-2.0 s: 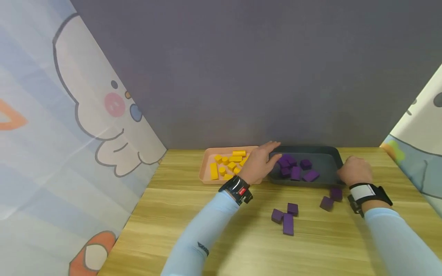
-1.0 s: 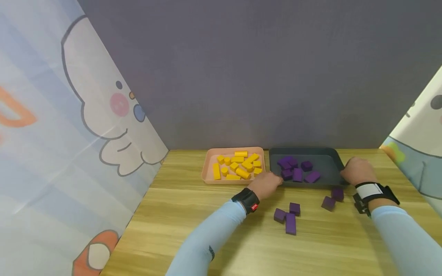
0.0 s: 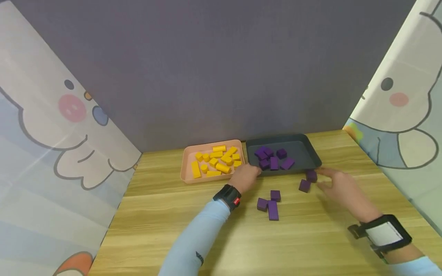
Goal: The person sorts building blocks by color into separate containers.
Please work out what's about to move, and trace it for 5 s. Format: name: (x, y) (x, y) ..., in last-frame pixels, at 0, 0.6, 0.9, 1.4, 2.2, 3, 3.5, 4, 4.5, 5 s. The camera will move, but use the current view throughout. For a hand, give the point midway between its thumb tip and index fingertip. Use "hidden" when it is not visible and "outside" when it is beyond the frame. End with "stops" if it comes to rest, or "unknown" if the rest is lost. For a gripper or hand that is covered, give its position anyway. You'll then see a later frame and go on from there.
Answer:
purple cube block: (305, 186) (305, 190) (305, 192) (305, 195) (300, 150) (296, 148) (297, 149) stops
right hand: (320, 178) (301, 196) (304, 200) (304, 200) (301, 152) (298, 150) (299, 150) (307, 161) (310, 181) (308, 190)

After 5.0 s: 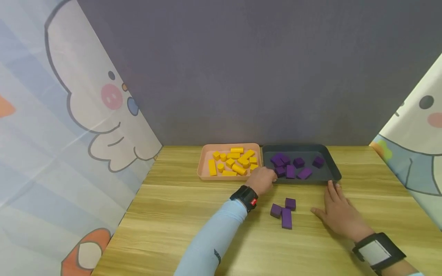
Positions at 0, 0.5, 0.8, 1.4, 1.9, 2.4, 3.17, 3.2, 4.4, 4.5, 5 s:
purple cube block: hidden hidden hidden (328, 180) (324, 166) stops
purple cube block: (291, 204) (291, 204) (291, 204) (291, 204) (291, 204) (291, 204) (291, 204) (291, 204) (291, 205) (293, 205) (303, 206)
right hand: (324, 202) (328, 201) (331, 202) (326, 185) (326, 171) (328, 172) (322, 169) (321, 169) (290, 209) (292, 210) (300, 214)

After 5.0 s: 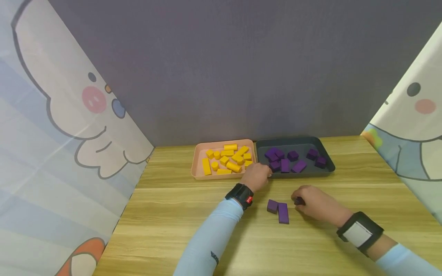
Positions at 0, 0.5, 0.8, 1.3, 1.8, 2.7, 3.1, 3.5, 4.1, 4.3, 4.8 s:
purple cube block: (299, 201) (301, 187) (304, 157) (300, 146) (298, 147) (300, 149) stops
long purple rectangular block: (283, 213) (283, 213) (283, 213) (283, 213) (283, 213) (283, 213) (283, 213) (283, 213) (286, 218) (288, 220) (291, 224)
right hand: (297, 209) (298, 194) (302, 163) (303, 149) (301, 150) (303, 151) (299, 160) (285, 196) (268, 219) (270, 219) (279, 216)

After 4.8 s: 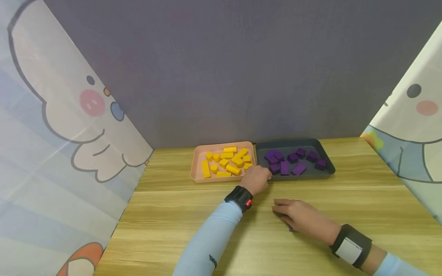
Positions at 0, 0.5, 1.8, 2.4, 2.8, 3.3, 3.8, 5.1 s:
purple cube block: (279, 212) (283, 213) (288, 146) (288, 148) (287, 148) (288, 146) (289, 150) (289, 150)
right hand: (279, 218) (283, 218) (289, 147) (290, 149) (289, 148) (290, 146) (290, 157) (295, 220)

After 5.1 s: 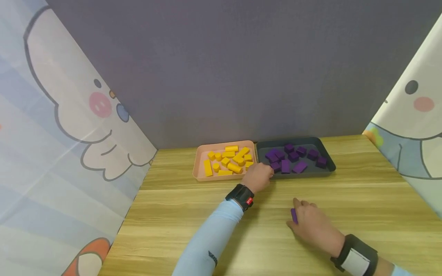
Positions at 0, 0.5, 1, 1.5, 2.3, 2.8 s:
long purple rectangular block: (295, 216) (296, 217) (297, 216) (307, 172) (313, 158) hidden
right hand: (295, 216) (298, 225) (298, 223) (307, 173) (314, 157) unknown

